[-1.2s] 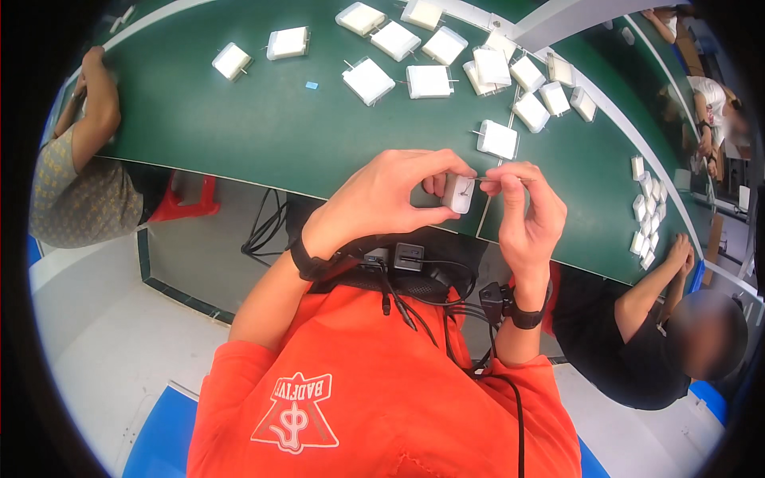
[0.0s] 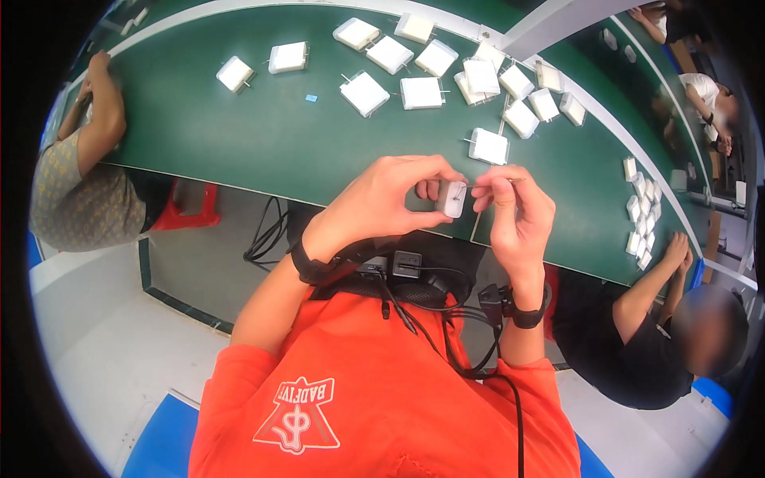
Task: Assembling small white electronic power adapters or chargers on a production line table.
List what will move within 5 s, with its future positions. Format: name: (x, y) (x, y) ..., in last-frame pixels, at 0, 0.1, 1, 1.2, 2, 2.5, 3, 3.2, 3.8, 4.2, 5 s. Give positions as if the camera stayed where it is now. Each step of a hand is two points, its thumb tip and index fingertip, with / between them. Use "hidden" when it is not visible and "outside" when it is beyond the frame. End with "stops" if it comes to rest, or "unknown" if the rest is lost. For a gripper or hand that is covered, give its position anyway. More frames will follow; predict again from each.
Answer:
thin metal pick tool: (482, 185) (482, 186) (484, 182) (485, 181) (496, 175) (502, 171) (503, 182) (484, 192) (481, 191) (480, 191) hidden
left hand: (442, 216)/(462, 184) (442, 216)/(462, 183) (442, 217)/(462, 184) (443, 217)/(455, 187) (445, 224)/(448, 193) (441, 223)/(462, 186) stops
right hand: (494, 174)/(481, 181) (494, 175)/(482, 181) (507, 181)/(491, 192) (467, 196)/(465, 187) (461, 185)/(466, 184) (477, 183)/(486, 176) (492, 178)/(485, 182) (494, 183)/(487, 185) (490, 184)/(483, 188) (489, 185)/(485, 188) (471, 179)/(471, 185)

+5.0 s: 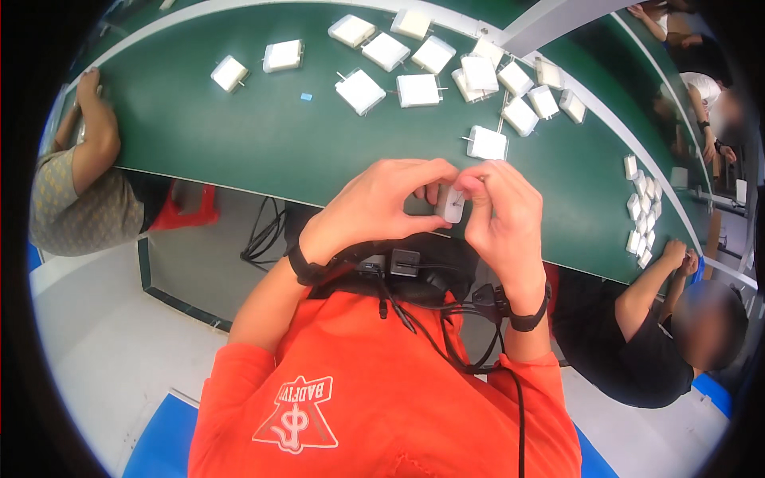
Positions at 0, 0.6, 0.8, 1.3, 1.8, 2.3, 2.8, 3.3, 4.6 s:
thin metal pick tool: hidden hidden hidden (481, 182) (482, 164) (505, 162) (495, 180) (493, 182) (525, 139)
right hand: (469, 178)/(468, 183) (502, 182)/(493, 190) (457, 207)/(463, 196) (456, 197)/(459, 188) (455, 188)/(460, 182) (494, 174)/(480, 175) (477, 177)/(475, 176) (476, 176)/(471, 180) (501, 143)/(486, 161)

